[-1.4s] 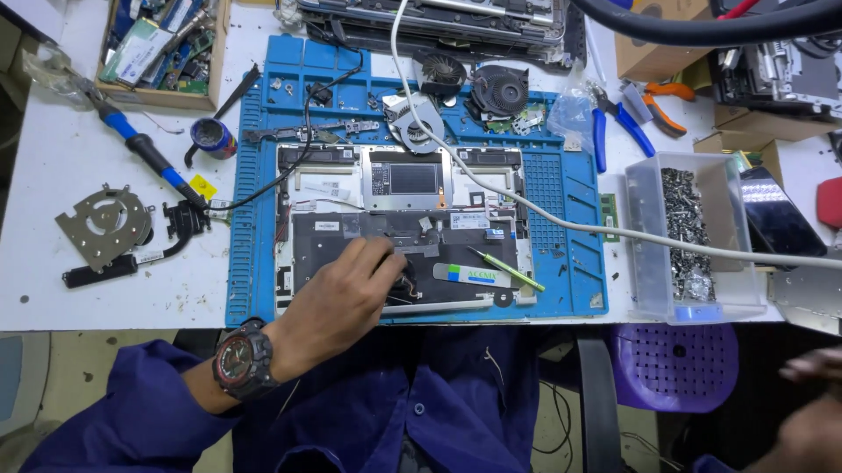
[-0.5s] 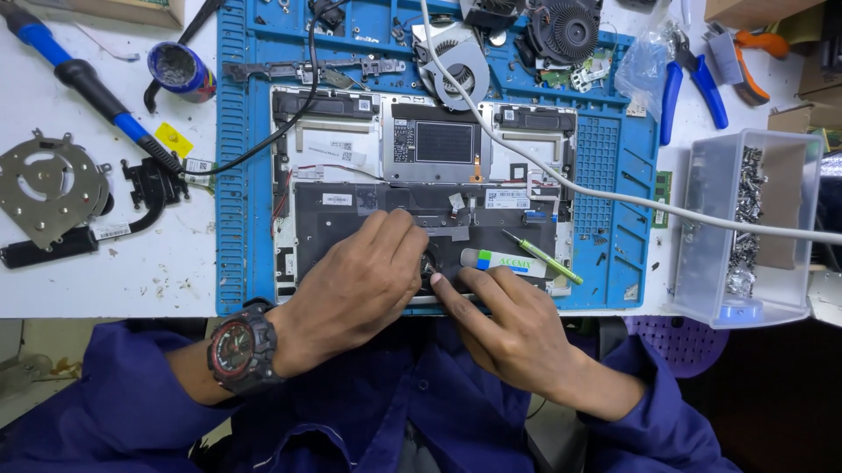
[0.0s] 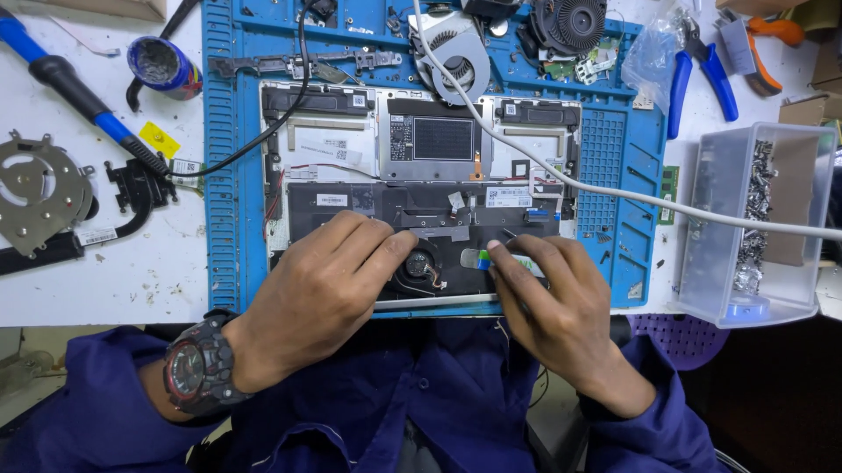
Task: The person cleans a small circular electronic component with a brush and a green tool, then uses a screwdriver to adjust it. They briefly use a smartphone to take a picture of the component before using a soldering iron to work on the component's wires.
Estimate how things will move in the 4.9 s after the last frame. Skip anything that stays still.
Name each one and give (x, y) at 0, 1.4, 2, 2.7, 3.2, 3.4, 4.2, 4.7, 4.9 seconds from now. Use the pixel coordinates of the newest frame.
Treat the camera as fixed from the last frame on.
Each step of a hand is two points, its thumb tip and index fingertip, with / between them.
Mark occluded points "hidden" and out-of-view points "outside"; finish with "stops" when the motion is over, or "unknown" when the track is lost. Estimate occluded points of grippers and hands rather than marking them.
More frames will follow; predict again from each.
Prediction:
flat metal pry tool with green and blue label: (497, 261) (504, 241) stops
thin green screwdriver: (516, 236) (550, 251) stops
left hand: (388, 245)/(408, 237) (412, 272)/(411, 271) (407, 271)/(402, 280) (405, 277)/(406, 279) (405, 275)/(399, 281) (405, 272)/(399, 278) (400, 269)/(391, 282) (397, 264)/(381, 291) (394, 262)/(380, 290)
right hand: (492, 268)/(492, 246) (488, 290)/(463, 270) (446, 276)/(435, 272) (448, 284)/(434, 273) (455, 287)/(455, 284) (459, 287)/(430, 267) (453, 282)/(440, 275) (449, 285)/(430, 270) (450, 287)/(440, 277)

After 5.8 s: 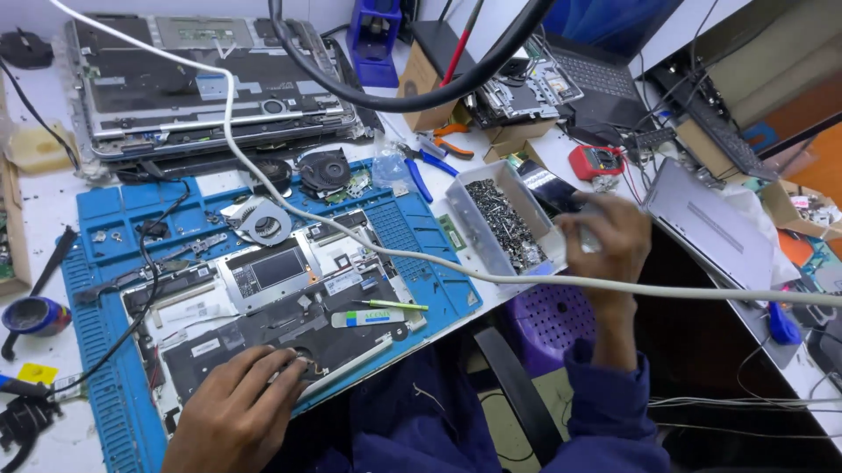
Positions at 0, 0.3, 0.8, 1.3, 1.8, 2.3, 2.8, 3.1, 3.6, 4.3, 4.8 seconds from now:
black smartphone: (553, 191) (555, 190) (567, 169) (510, 268) (361, 345) (359, 349) (359, 353) (361, 354) (361, 354) (367, 352) (362, 361)
left hand: (304, 390)/(304, 365) (307, 382)/(308, 364) (301, 383)/(304, 363) (360, 374)/(356, 322) (332, 340)/(316, 284) (331, 337)/(320, 295) (343, 353)/(325, 301) (344, 353)/(325, 304) (351, 355)/(327, 310) (346, 357)/(331, 307) (327, 359)/(319, 316)
right hand: (559, 216)/(562, 220) (553, 212)/(569, 171) (569, 203)/(605, 144) (525, 313)/(502, 250) (377, 395)/(356, 306) (368, 395)/(353, 323) (365, 387)/(347, 331) (364, 383)/(350, 335) (368, 362)/(351, 332) (374, 353)/(353, 329) (385, 389)/(351, 333)

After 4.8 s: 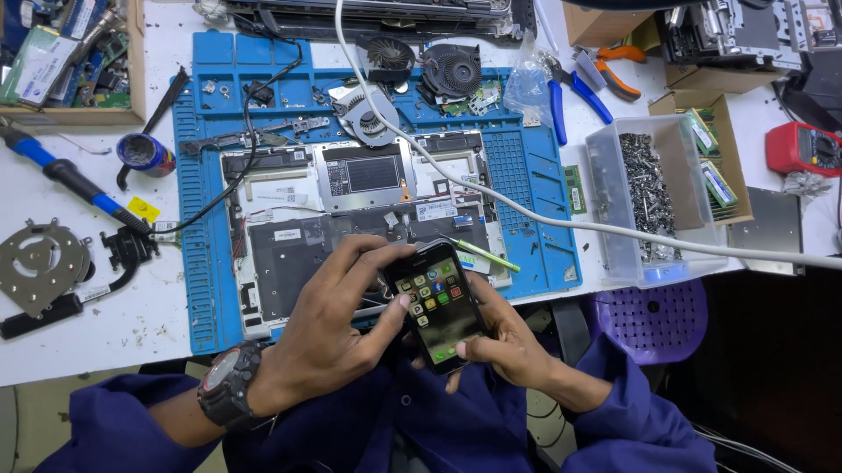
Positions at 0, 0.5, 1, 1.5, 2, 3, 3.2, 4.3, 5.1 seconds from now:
black smartphone: (438, 306) (413, 308) (454, 292) (411, 298) (415, 323) (429, 364) stops
left hand: (406, 300)/(410, 248) (369, 304)/(366, 251) (337, 308)/(336, 255) (342, 305)/(340, 257) (350, 335)/(343, 289) (412, 368)/(381, 307) (388, 357)/(374, 311) stops
right hand: (454, 345)/(434, 272) (443, 348)/(409, 270) (476, 321)/(435, 257) (434, 331)/(392, 268) (457, 354)/(417, 274) (459, 378)/(421, 321) (467, 382)/(420, 320) (466, 411)/(416, 334) (466, 408)/(417, 331)

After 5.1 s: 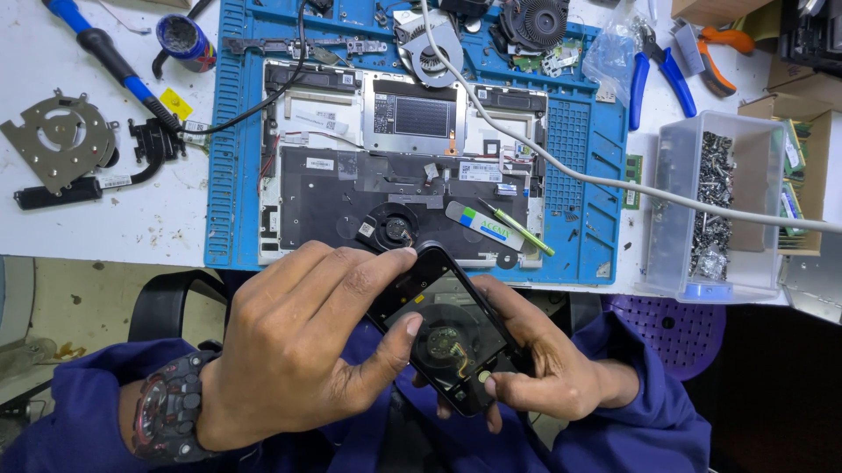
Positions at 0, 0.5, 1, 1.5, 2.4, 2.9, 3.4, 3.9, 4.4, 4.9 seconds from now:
flat metal pry tool with green and blue label: (484, 225) (484, 225) (484, 225) (484, 225) (484, 225) (484, 225) (467, 216) (464, 210) (458, 206) (426, 238)
black smartphone: (443, 330) (446, 326) (481, 280) (763, 180) (708, 148) (707, 139) stops
left hand: (417, 313)/(410, 257) (413, 307)/(408, 247) (371, 297)/(371, 229) (352, 301)/(354, 255) (361, 300)/(364, 258) (366, 276)/(364, 232) (399, 234)/(404, 194) (372, 218)/(394, 201) (381, 223)/(384, 220) (376, 218)/(368, 226)
right hand: (479, 380)/(440, 289) (480, 387)/(439, 286) (505, 343)/(508, 230) (786, 176)/(780, 164) (731, 144)/(722, 116) (699, 230)/(744, 187) (471, 227)/(475, 207) (477, 216)/(474, 199) (477, 211)/(470, 192) (443, 245)/(431, 228)

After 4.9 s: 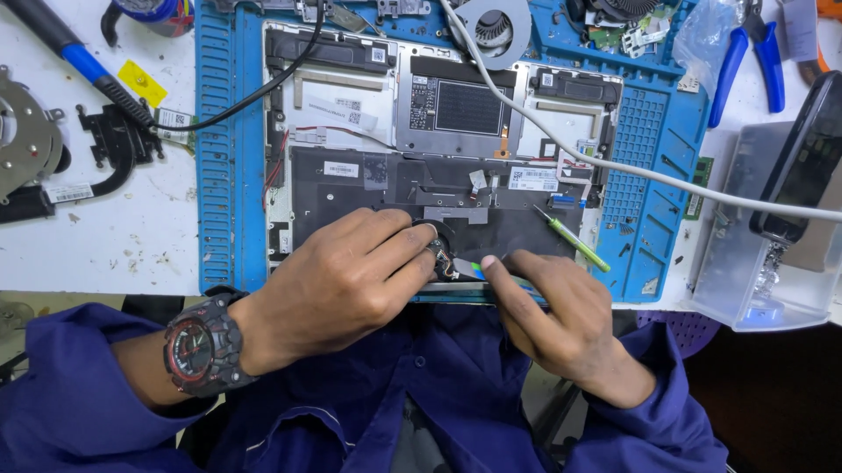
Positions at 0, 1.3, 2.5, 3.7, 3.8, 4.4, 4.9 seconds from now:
flat metal pry tool with green and blue label: (482, 271) (524, 235) (528, 241) (531, 233) stops
blue and black soldering iron: (39, 22) (39, 22) outside (277, 251) (380, 288) (605, 333) (582, 287)
left hand: (431, 256)/(418, 260) (432, 270)/(421, 254) (71, 63)/(112, 56) (379, 325)/(411, 291) (453, 371)/(492, 331) (608, 452)/(644, 409) (499, 295)/(528, 239)
right hand: (501, 282)/(489, 261) (536, 255)/(530, 241) (525, 268)/(536, 237) (493, 382)/(481, 336) (480, 406)/(482, 317) (592, 413)/(570, 301) (605, 280)/(556, 259)

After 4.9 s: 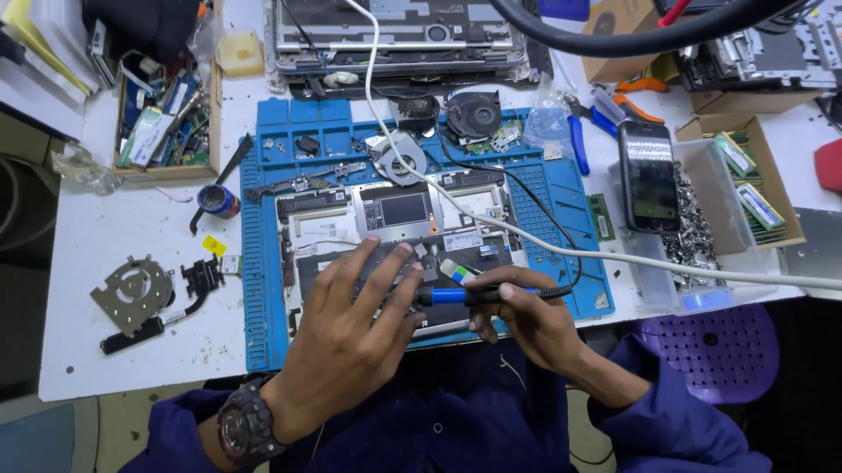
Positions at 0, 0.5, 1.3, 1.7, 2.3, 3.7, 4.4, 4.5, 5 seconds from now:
small round black fan motor with wires: hidden hidden (399, 306) (403, 311) (395, 307) (337, 307) (365, 310) (371, 308) hidden
blue and black soldering iron: (479, 296) (468, 299) (524, 263) (519, 266) (580, 224) (608, 218) (604, 219) (602, 222) (482, 340)
left hand: (420, 312)/(420, 268) (416, 309)/(420, 280) (384, 318)/(388, 284) (384, 316)/(391, 286) (396, 324)/(391, 285) (346, 311)/(349, 292) (380, 320)/(378, 290) (383, 317)/(382, 290) (412, 342)/(426, 321)
right hand: (501, 289)/(470, 287) (484, 295)/(452, 290) (507, 271)/(495, 266) (485, 286)/(485, 274) (539, 233)/(542, 229) (557, 222)/(554, 223) (552, 223)/(551, 224) (548, 229)/(543, 223) (450, 351)/(431, 299)

